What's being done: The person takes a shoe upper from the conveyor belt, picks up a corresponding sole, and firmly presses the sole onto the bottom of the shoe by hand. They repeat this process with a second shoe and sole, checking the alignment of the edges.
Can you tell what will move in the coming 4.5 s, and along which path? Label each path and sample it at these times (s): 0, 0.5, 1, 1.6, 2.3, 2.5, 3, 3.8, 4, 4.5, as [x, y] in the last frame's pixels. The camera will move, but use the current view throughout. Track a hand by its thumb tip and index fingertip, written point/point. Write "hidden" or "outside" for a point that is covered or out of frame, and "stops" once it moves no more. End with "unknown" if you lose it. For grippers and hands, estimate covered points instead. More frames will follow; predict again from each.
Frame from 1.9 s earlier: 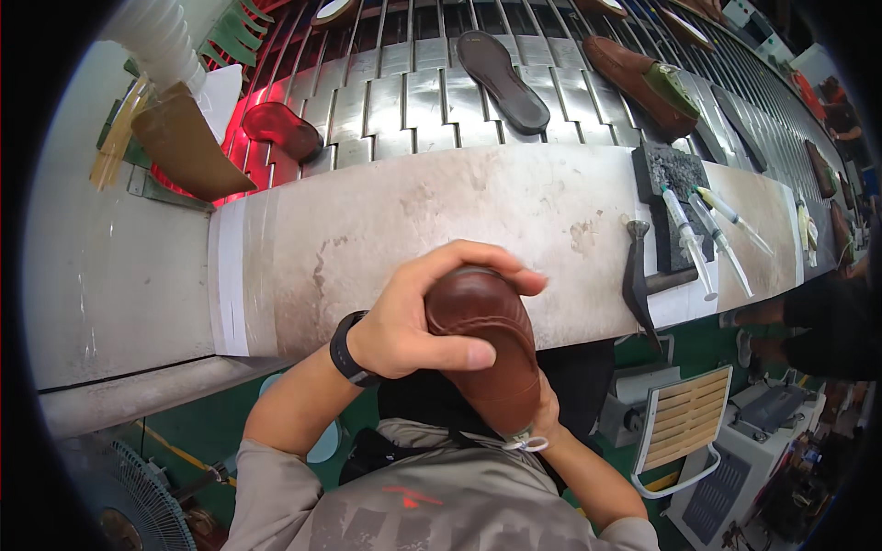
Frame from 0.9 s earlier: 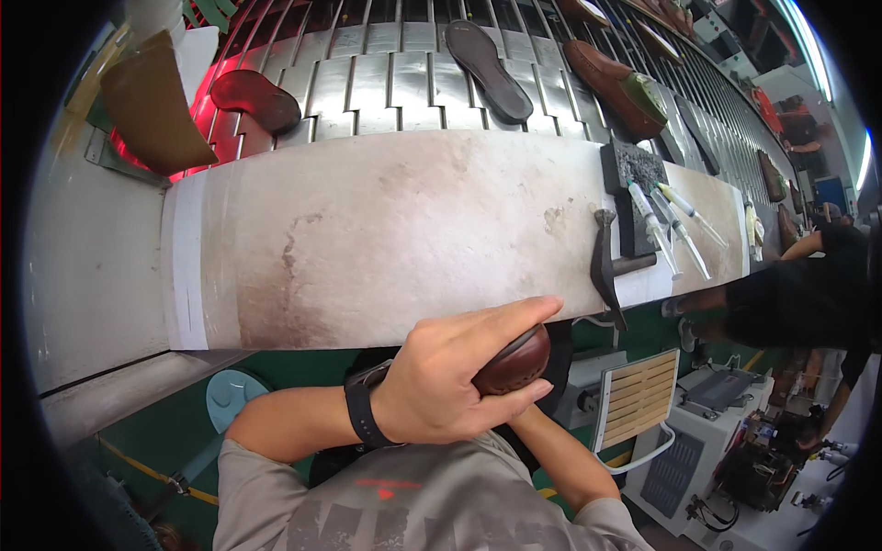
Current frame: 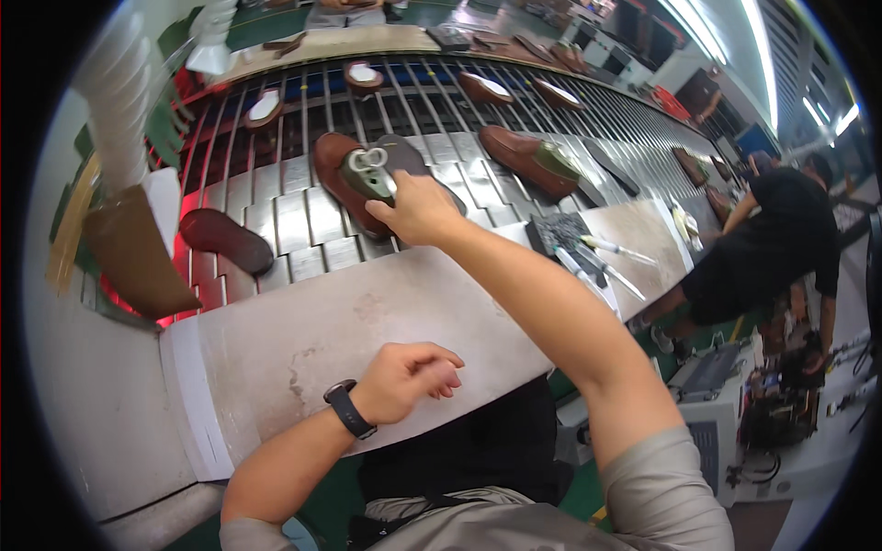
brown leather shoe with sole on green last: [353, 182] [371, 177] stops
brown leather shoe upper on green last: [558, 94] [558, 94] [558, 94] [558, 94] [612, 96] [642, 149] [407, 415] [375, 366] [419, 386] [419, 432]
dark rubber sole: [611, 165] [611, 165] [617, 161] [545, 96] [620, 81] [664, 132] [446, 381] [508, 348] [491, 417] [450, 428]
left hand: [434, 351]/[448, 347] [448, 353]/[446, 309] [454, 350]/[442, 309] [450, 371]/[436, 333] [435, 339]/[434, 294] [449, 352]/[442, 297] [418, 411]/[396, 397] [331, 332]/[318, 237] [405, 337]/[415, 260] [462, 529]/[462, 337]
right hand: [375, 205]/[403, 191] [619, 189]/[631, 169] [619, 171]/[636, 184] [552, 107]/[571, 99] [607, 113]/[627, 111] [648, 189]/[637, 162] [463, 371]/[422, 390] [516, 376]/[494, 352] [492, 458]/[457, 431] [458, 457]/[425, 444]

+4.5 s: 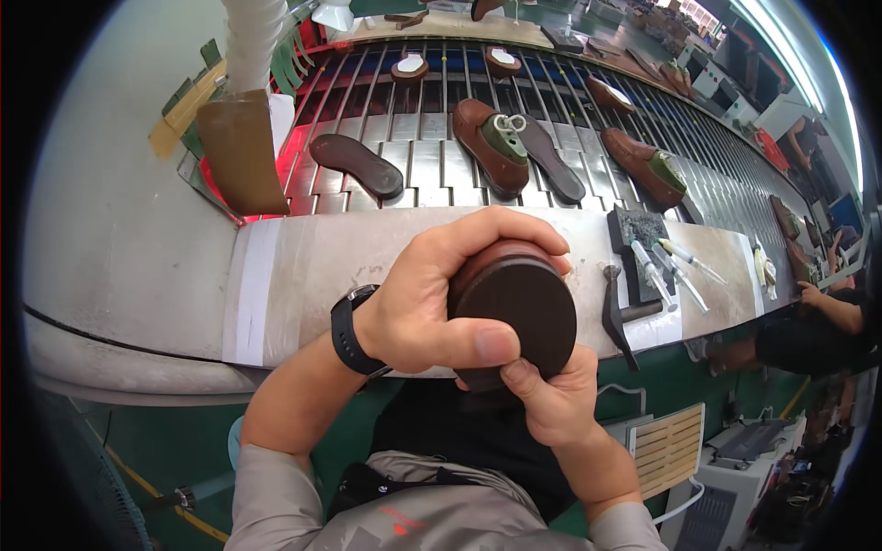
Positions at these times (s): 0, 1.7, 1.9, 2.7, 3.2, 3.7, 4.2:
brown leather shoe upper on green last: [499, 262] [499, 246] [512, 247] [541, 251] [551, 241] [560, 249] [561, 253]
dark rubber sole: [513, 324] [548, 258] [552, 262] [560, 271] [565, 264] [570, 271] [572, 272]
left hand: [505, 355]/[548, 240] [515, 279]/[532, 191] [525, 283]/[530, 200] [530, 315]/[530, 197] [539, 302]/[543, 219] [552, 305]/[541, 237] [563, 314]/[534, 221]
right hand: [508, 362]/[480, 348] [537, 308]/[517, 291] [539, 311]/[518, 290] [538, 305]/[529, 290] [538, 312]/[525, 292] [534, 331]/[526, 305] [526, 341]/[524, 318]

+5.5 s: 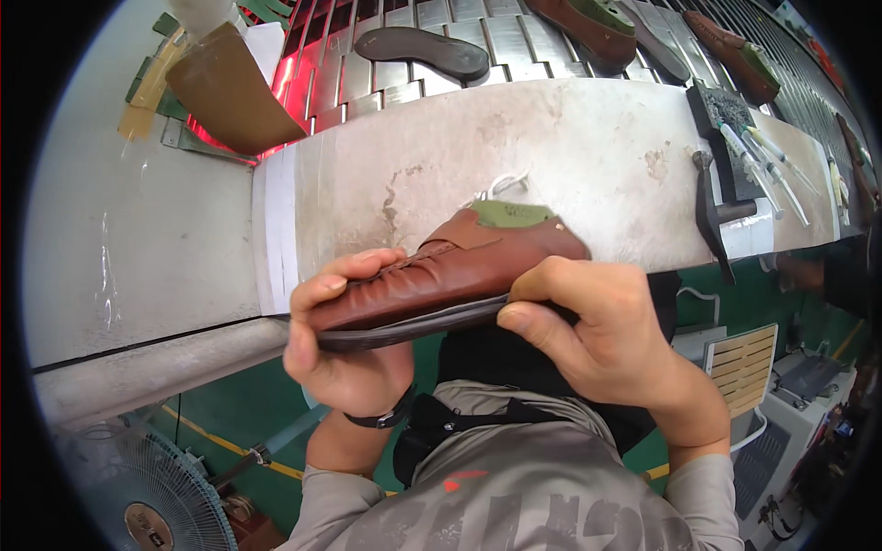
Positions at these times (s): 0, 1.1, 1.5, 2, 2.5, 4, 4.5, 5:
brown leather shoe upper on green last: [455, 269] [523, 211] [520, 206] [497, 233] [494, 228] [508, 210] [495, 226] [498, 220]
dark rubber sole: [448, 320] [513, 260] [507, 263] [507, 272] [508, 270] [553, 235] [502, 264] [522, 248]
left hand: [289, 335]/[333, 275] [492, 273]/[478, 274] [490, 281]/[475, 268] [444, 333]/[441, 264] [451, 314]/[446, 271] [504, 266]/[472, 260] [436, 303]/[429, 280] [474, 299]/[440, 296]
right hand: [502, 316]/[529, 302] [534, 250]/[554, 240] [535, 242]/[561, 225] [528, 252]/[559, 192] [534, 250]/[553, 191] [531, 253]/[549, 197] [528, 244]/[548, 189] [491, 286]/[528, 188]

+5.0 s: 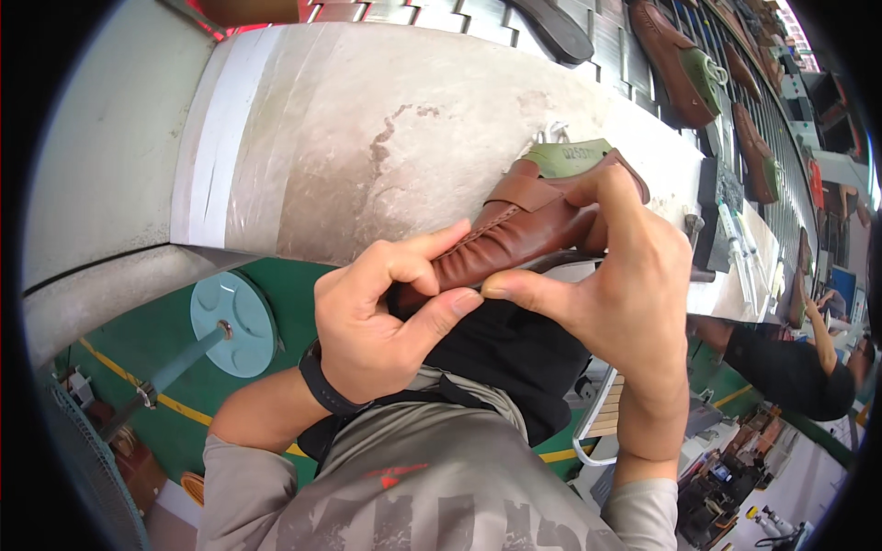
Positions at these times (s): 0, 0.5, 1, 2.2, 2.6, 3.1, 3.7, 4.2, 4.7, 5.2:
brown leather shoe upper on green last: [531, 220] [516, 218] [726, 191] [492, 155] [527, 176] [710, 358] [735, 374] [687, 321] [669, 340] [665, 356]
dark rubber sole: [549, 262] [538, 248] [730, 267] [453, 205] [519, 276] [765, 394] [762, 381] [731, 330] [709, 368] [698, 370]
left hand: [469, 299]/[428, 285] [609, 185]/[597, 120] [726, 203]/[803, 128] [351, 132]/[356, 39] [531, 286]/[440, 36] [651, 384]/[743, 272] [714, 425]/[826, 335] [653, 431]/[754, 215] [643, 469]/[781, 227] [665, 427]/[788, 278]
right hand: [494, 289]/[578, 200] [599, 251]/[634, 215] [709, 313]/[767, 193] [464, 267]/[575, 185] [484, 302]/[608, 208] [663, 439]/[707, 275] [659, 419]/[693, 255] [656, 385]/[757, 225] [598, 408]/[737, 258] [583, 404]/[723, 264]

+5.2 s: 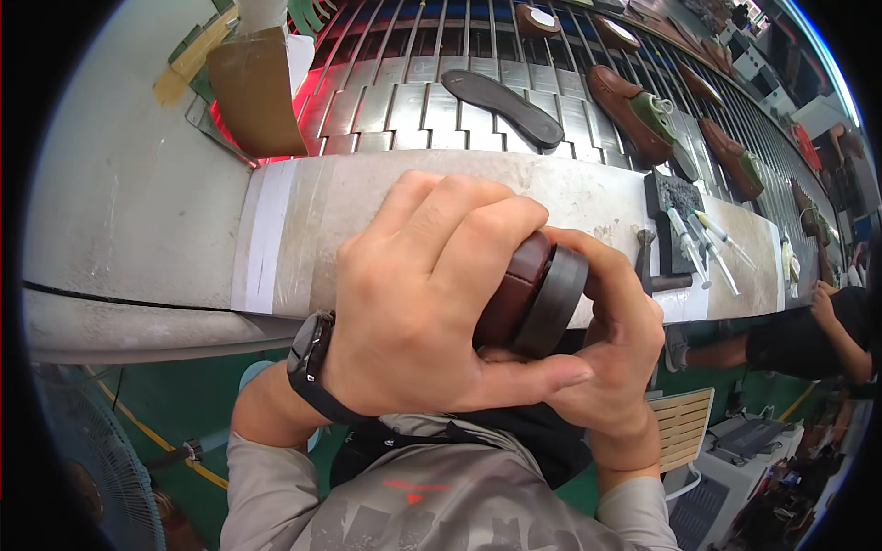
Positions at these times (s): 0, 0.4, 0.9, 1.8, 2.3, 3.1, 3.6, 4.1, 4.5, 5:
brown leather shoe upper on green last: [513, 292] [515, 300] [505, 298] [463, 334] [460, 299] [507, 292] [507, 294] [509, 291] [517, 292] [525, 290]
dark rubber sole: [551, 300] [552, 309] [541, 307] [491, 384] [482, 410] [493, 332] [494, 338] [513, 325] [521, 325] [539, 322]
left hand: [569, 363]/[540, 209] [567, 359]/[534, 215] [555, 360]/[522, 216] [527, 422]/[477, 292] [502, 431]/[470, 340] [483, 358]/[480, 298] [478, 355]/[484, 309] [489, 334]/[498, 278] [507, 325]/[526, 245] [506, 322]/[528, 247]
right hand: [486, 343]/[550, 231] [488, 346]/[546, 237] [482, 341]/[536, 236] [464, 381]/[501, 299] [455, 397]/[491, 322] [496, 345]/[535, 325] [491, 344]/[540, 343] [544, 338]/[562, 316] [542, 332]/[555, 319] [542, 342]/[560, 262]

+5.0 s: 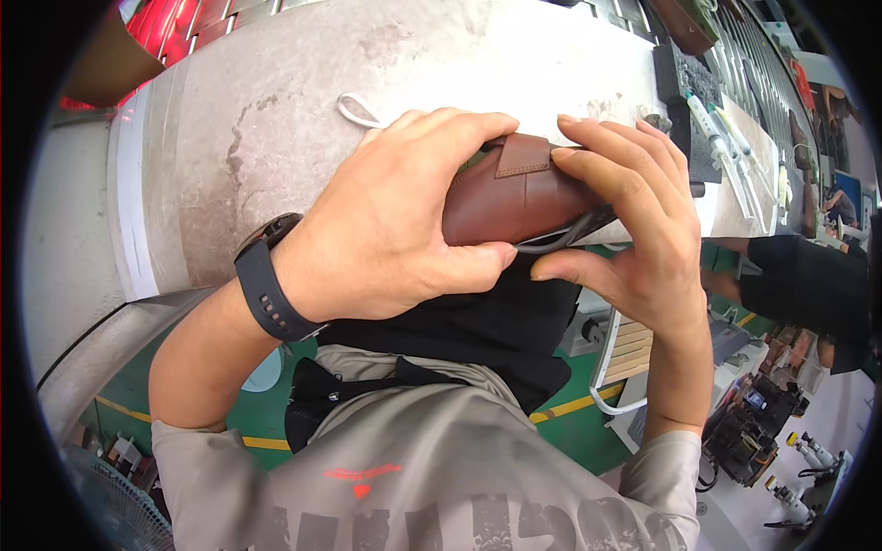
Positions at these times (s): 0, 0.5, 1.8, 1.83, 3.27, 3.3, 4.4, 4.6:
brown leather shoe upper on green last: [510, 193] [528, 198] [543, 191] [543, 190] [492, 199] [490, 198] [529, 232] [529, 229]
dark rubber sole: [535, 245] [559, 232] [573, 229] [573, 228] [546, 189] [545, 187] [588, 222] [584, 220]
left hand: [482, 242]/[512, 122] [497, 244]/[519, 126] [494, 252]/[515, 133] [494, 252]/[515, 132] outside/[457, 58] outside/[456, 60] [523, 48]/[504, 88] [527, 54]/[508, 91]
right hand: [538, 272]/[570, 151] [541, 255]/[573, 144] [540, 261]/[579, 149] [539, 260]/[579, 149] [509, 41]/[510, 92] [503, 47]/[507, 89] outside/[530, 83] outside/[543, 85]

